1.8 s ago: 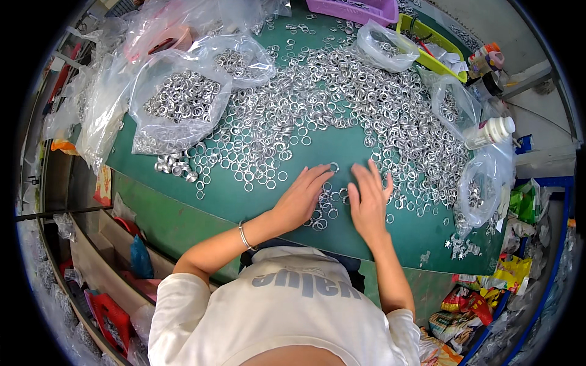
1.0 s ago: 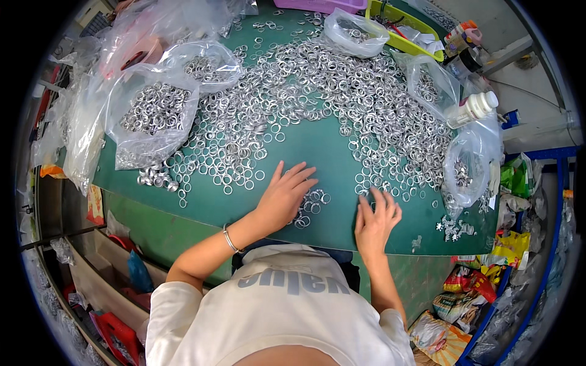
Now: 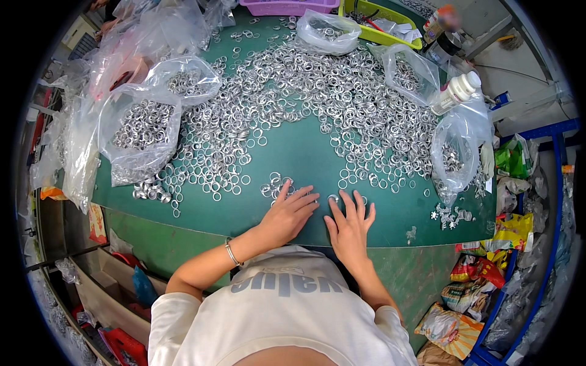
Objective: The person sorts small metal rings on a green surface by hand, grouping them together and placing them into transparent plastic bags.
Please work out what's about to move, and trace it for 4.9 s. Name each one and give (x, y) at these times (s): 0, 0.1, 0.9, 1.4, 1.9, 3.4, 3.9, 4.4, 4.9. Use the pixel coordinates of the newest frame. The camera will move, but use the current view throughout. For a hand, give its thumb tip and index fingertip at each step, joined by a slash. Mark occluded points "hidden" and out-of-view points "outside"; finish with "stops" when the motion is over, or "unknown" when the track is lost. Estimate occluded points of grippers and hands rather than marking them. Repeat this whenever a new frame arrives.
bunch of silver metal rings: (277, 188) (277, 188) (277, 188) (277, 188) (277, 188) (277, 188) (277, 188) (277, 188) (287, 198)
left hand: (307, 217)/(318, 204) (311, 216)/(324, 201) (312, 219)/(326, 207) (308, 202)/(325, 184) (304, 215)/(318, 200) (322, 215)/(326, 199) (314, 215)/(319, 198) (313, 217)/(317, 195) (301, 212)/(303, 192)
right hand: (329, 217)/(336, 199) (343, 207)/(353, 190) (334, 214)/(345, 190) (326, 214)/(334, 191) (320, 224)/(324, 206) (359, 213)/(359, 193) (364, 190)/(379, 174) (354, 180)/(363, 168) (347, 165)/(353, 147)

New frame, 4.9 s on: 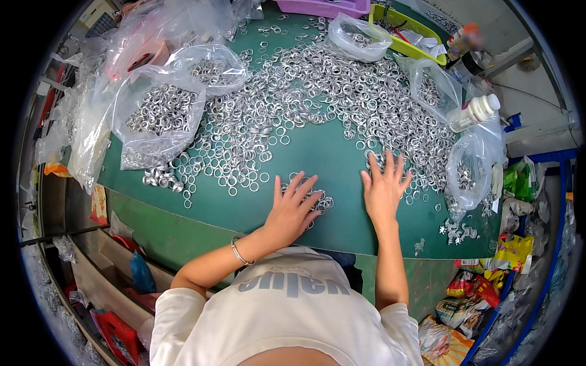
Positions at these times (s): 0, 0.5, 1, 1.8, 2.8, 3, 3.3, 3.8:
bunch of silver metal rings: (309, 200) (303, 197) (303, 197) (303, 197) (303, 197) (290, 201) (287, 205) (278, 211)
right hand: (364, 173)/(372, 155) (350, 175)/(360, 157) (348, 188)/(353, 169) (344, 195)/(352, 176) (329, 199)/(334, 174) (321, 216)/(322, 195) (319, 235)/(320, 214) (301, 264)/(292, 247)

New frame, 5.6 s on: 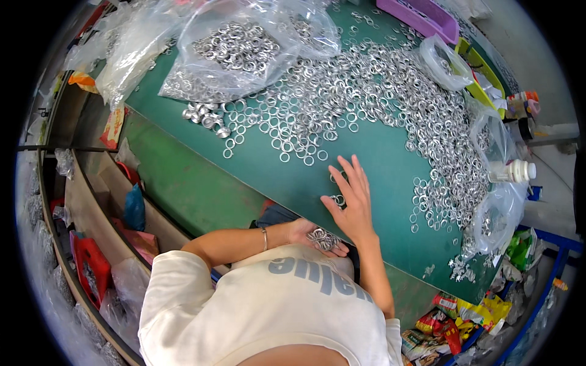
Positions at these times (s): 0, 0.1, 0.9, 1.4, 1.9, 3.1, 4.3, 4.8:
bunch of silver metal rings: (323, 239) (323, 238) (266, 224) (220, 52) hidden hidden hidden hidden
left hand: (332, 214)/(346, 239) (333, 212)/(348, 239) (278, 209)/(286, 216) (204, 47)/(220, 41) (322, 102)/(330, 90) (350, 170)/(363, 158) (336, 184)/(340, 179) (340, 189)/(350, 177)
right hand: (324, 201)/(330, 178) (321, 212)/(324, 190) (349, 234)/(340, 222) (361, 225)/(352, 214) (389, 209)/(391, 195) (400, 192)/(407, 183) (355, 186)/(360, 167) (370, 148)/(372, 145)

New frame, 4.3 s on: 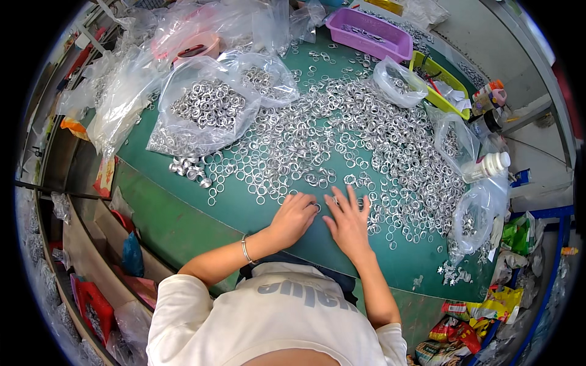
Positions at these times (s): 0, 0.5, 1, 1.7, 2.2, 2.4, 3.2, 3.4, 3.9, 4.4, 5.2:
small cluster of silver rings: (316, 208) (321, 215) (319, 217) hidden hidden hidden hidden hidden hidden (319, 223) (330, 237)
left hand: (312, 217)/(315, 212) (316, 221)/(323, 209) (320, 179)/(323, 170) (302, 240)/(325, 230) (300, 229)/(313, 222) (304, 233)/(316, 221) (315, 239)/(328, 231) (312, 240)/(327, 232) (315, 239)/(326, 229) (308, 242)/(321, 232) (326, 237)/(336, 226)
right hand: (330, 216)/(332, 198) (339, 179)/(340, 176) (353, 193)/(361, 177) (373, 209)/(378, 199) (351, 218)/(357, 204) (319, 238)/(324, 216) (358, 217)/(369, 201) (351, 226)/(357, 212) (332, 227)/(340, 205) (365, 231)/(372, 219) (357, 224)/(361, 216)

